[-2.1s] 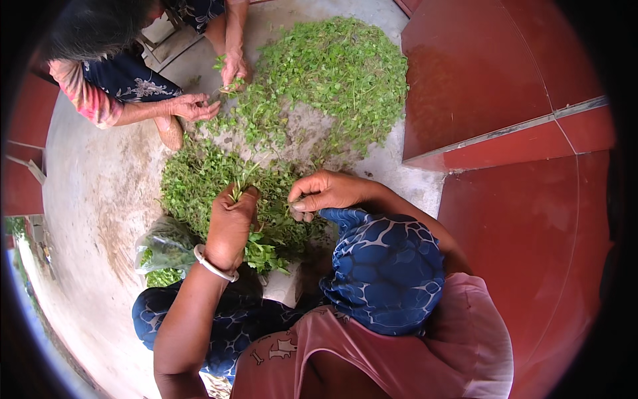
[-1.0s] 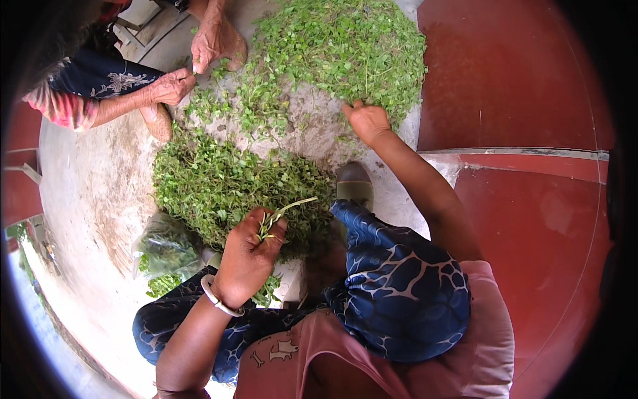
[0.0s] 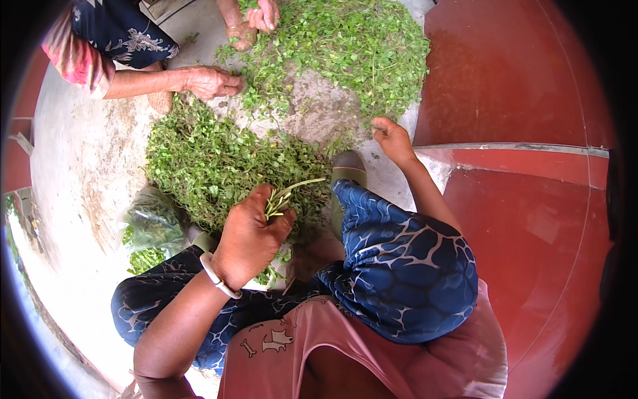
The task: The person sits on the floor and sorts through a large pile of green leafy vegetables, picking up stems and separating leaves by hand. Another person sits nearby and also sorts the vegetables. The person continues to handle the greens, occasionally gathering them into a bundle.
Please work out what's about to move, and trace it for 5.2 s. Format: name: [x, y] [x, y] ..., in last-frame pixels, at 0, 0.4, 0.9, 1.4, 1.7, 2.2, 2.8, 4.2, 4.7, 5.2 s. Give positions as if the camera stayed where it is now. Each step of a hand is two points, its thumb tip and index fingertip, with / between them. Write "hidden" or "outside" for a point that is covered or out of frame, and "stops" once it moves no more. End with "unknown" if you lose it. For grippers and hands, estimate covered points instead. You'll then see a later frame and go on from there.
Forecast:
bunch of leafy green stems: [271, 221] [271, 222] [273, 226] [272, 221] [268, 208] [281, 167] [291, 181] [219, 172] [232, 182] [242, 177]
thin curved green sprig: hidden hidden hidden [344, 105] [343, 115] [352, 126] [333, 148] hidden hidden hidden
thin forked green sprig: hidden hidden hidden hidden hidden hidden hidden hidden [333, 129] [318, 163]
left hand: [291, 215]/[280, 211] [291, 215]/[280, 209] [292, 218]/[283, 211] [289, 212]/[278, 206] [284, 192]/[276, 193] [306, 141]/[301, 139] [325, 155]/[322, 157] [224, 148]/[224, 143] [245, 147]/[241, 146] [263, 133]/[268, 131]
right hand: [374, 132]/[371, 123] [343, 144]/[340, 140] [348, 92]/[351, 79] [341, 101]/[343, 100] [353, 122]/[352, 117] [367, 130]/[361, 121] [348, 149]/[339, 142] [345, 138]/[352, 136] [335, 116]/[339, 117] [321, 133]/[323, 129]

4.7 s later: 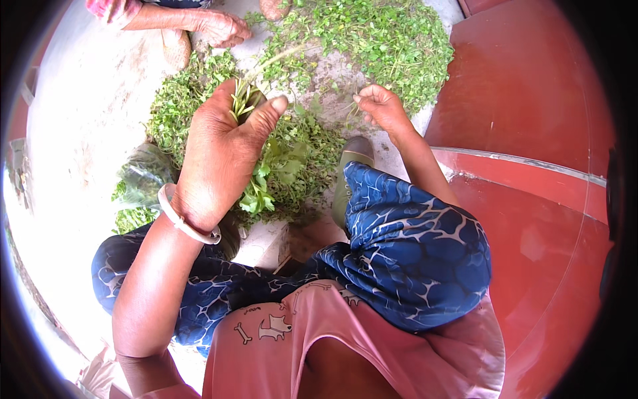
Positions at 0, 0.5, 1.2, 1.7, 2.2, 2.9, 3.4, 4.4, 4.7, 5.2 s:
bunch of leafy green stems: [254, 140] [265, 136] [294, 162] [207, 129] [204, 137] [251, 149] [269, 165] [248, 160] [251, 167] [259, 164]
thin forked green sprig: [350, 112] [342, 137] [321, 145] hidden hidden hidden hidden hidden hidden hidden
small clump of green leaves: hidden hidden hidden hidden hidden [400, 86] [439, 84] [340, 107] hidden hidden
left hand: [278, 103]/[270, 103] [302, 91]/[303, 93] [316, 142]/[301, 128] [211, 73]/[225, 83] [199, 80]/[216, 89] [263, 108]/[260, 123] [281, 127]/[278, 135] [278, 117]/[263, 116] [278, 130]/[264, 130] [287, 130]/[274, 132]
right hand: [355, 99]/[357, 102] [352, 108]/[353, 105] [330, 126]/[330, 126] [326, 117]/[328, 118] [295, 150]/[293, 132] [380, 99]/[390, 85] [447, 75]/[446, 71] [366, 117]/[366, 108] [334, 118]/[320, 105] [385, 86]/[377, 82]

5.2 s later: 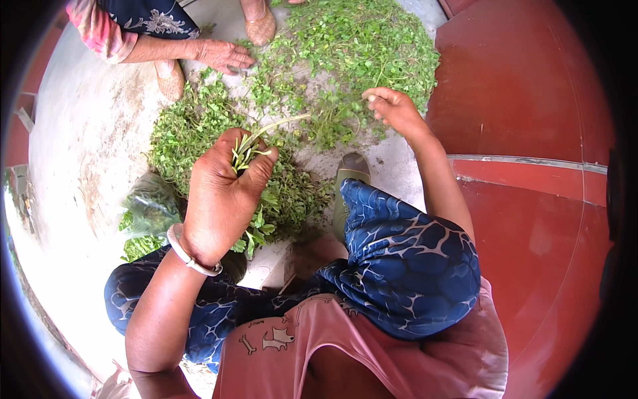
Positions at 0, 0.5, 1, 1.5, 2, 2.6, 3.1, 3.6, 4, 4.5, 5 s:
bunch of leafy green stems: [251, 188] [266, 174] [250, 168] [234, 183] [179, 146] [197, 179] [205, 183] [242, 184] [285, 171] [275, 168] [248, 171]
leafy green sprig: [367, 104] [366, 116] [305, 112] [234, 143] hidden hidden hidden hidden hidden hidden hidden
slender green sprig: hidden hidden hidden hidden hidden hidden hidden [360, 129] [329, 116] [305, 138] [290, 151]
left hand: [274, 155]/[262, 157] [287, 126]/[288, 134] [246, 102]/[253, 101] [222, 100]/[246, 116] [152, 101]/[172, 98] [175, 115]/[192, 122] [197, 119]/[206, 126] [259, 132]/[256, 130] [298, 125]/[301, 125] [285, 116]/[287, 117] [263, 118]/[267, 115]
right hand: [371, 98]/[365, 95] [385, 105]/[365, 105] [325, 105]/[310, 86] [288, 144]/[249, 124] [332, 92]/[315, 66] [337, 151]/[338, 147] [346, 140]/[349, 136] [365, 122]/[366, 125] [330, 115]/[330, 119] [313, 140]/[307, 127] [327, 160]/[322, 148]

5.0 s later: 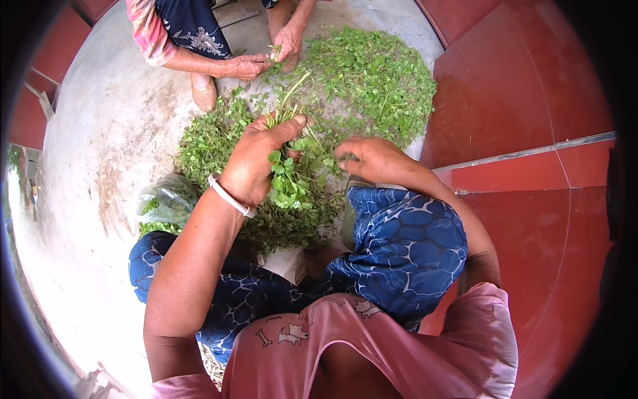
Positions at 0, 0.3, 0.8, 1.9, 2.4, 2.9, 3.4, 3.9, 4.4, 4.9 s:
bunch of leafy green stems: [285, 160] [290, 173] [293, 171] [266, 161] [297, 169] [317, 164] [314, 160] [310, 168] [265, 153] [268, 163]
slender green sprig: [319, 146] [314, 151] [308, 155] hidden hidden hidden hidden hidden hidden hidden
long-stemmed green sprig: hidden hidden hidden [336, 161] [352, 149] [342, 149] [338, 156] [335, 160] hidden hidden
wiry branching green sprig: hidden hidden hidden hidden hidden hidden hidden hidden [347, 172] [356, 141]
left hand: [302, 119]/[303, 119] [313, 141]/[314, 137] [310, 144]/[310, 146] [282, 124]/[281, 123] [319, 134]/[318, 136] [341, 141]/[330, 147] [329, 146]/[325, 141] [322, 155]/[317, 150] [275, 111]/[282, 118] [275, 122]/[279, 130]
right hand: [342, 166]/[337, 157] [323, 128]/[310, 122] [319, 139]/[312, 134] [331, 153]/[336, 150] [357, 130]/[352, 135] [350, 130]/[346, 131] [345, 135]/[341, 132] [334, 141]/[330, 136] [348, 177]/[348, 169] [361, 130]/[356, 132]

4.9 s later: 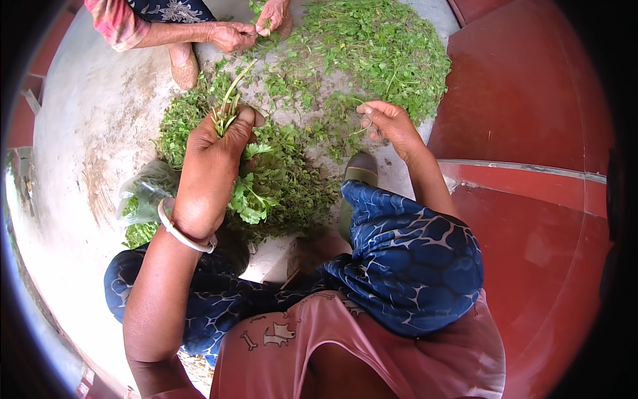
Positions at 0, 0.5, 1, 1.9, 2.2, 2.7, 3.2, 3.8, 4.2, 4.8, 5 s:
bunch of leafy green stems: [244, 165] [293, 163] [302, 171] [299, 163] [300, 167] [300, 167] [238, 142] [254, 156] [286, 170] [280, 168] [274, 162]
wiry branching green sprig: [359, 122] [368, 126] [351, 154] [351, 163] [347, 167] [352, 158] hidden hidden hidden hidden hidden
wispy green sprig: hidden hidden hidden hidden hidden hidden hidden hidden hidden [348, 122] [368, 117]
left hand: [252, 111]/[259, 119] [322, 135]/[320, 130] [339, 158]/[335, 135] [328, 151]/[313, 138] [326, 152]/[316, 144] [323, 140]/[324, 137] [242, 85]/[252, 95] [267, 108]/[268, 114] [307, 122]/[299, 117] [297, 136]/[292, 128] [293, 132]/[293, 130]
right hand: [365, 110]/[359, 111] [386, 94]/[369, 97] [364, 103]/[347, 108] [343, 140]/[332, 125] [333, 151]/[328, 137] [351, 132]/[344, 130] [341, 164]/[342, 154] [357, 108]/[356, 107] [358, 118]/[361, 107] [353, 116]/[351, 118] [375, 110]/[373, 113]

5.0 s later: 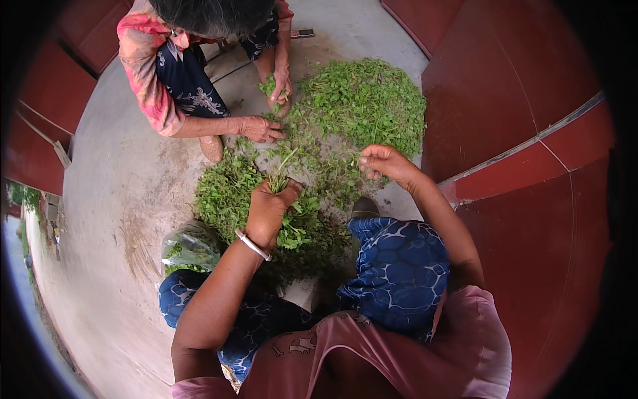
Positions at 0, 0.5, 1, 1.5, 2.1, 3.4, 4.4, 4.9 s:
bunch of leafy green stems: [289, 207] [317, 207] [316, 209] [313, 206] [300, 212] [307, 203] [271, 201] [275, 207]
wispy green sprig: [358, 168] [346, 177] [333, 189] [339, 179] [346, 173] [343, 187] hidden hidden
left hand: [299, 185]/[300, 184] [332, 174]/[330, 175] [326, 177]/[328, 179] [333, 180]/[332, 175] [323, 187]/[314, 191] [317, 183]/[317, 182] [274, 166]/[278, 169] [283, 174]/[286, 180]
right hand: [362, 160]/[361, 164] [355, 166]/[352, 171] [339, 185]/[334, 189] [344, 177]/[339, 168] [356, 161]/[353, 161] [352, 173]/[349, 175] [340, 200]/[344, 198] [350, 183]/[343, 180]

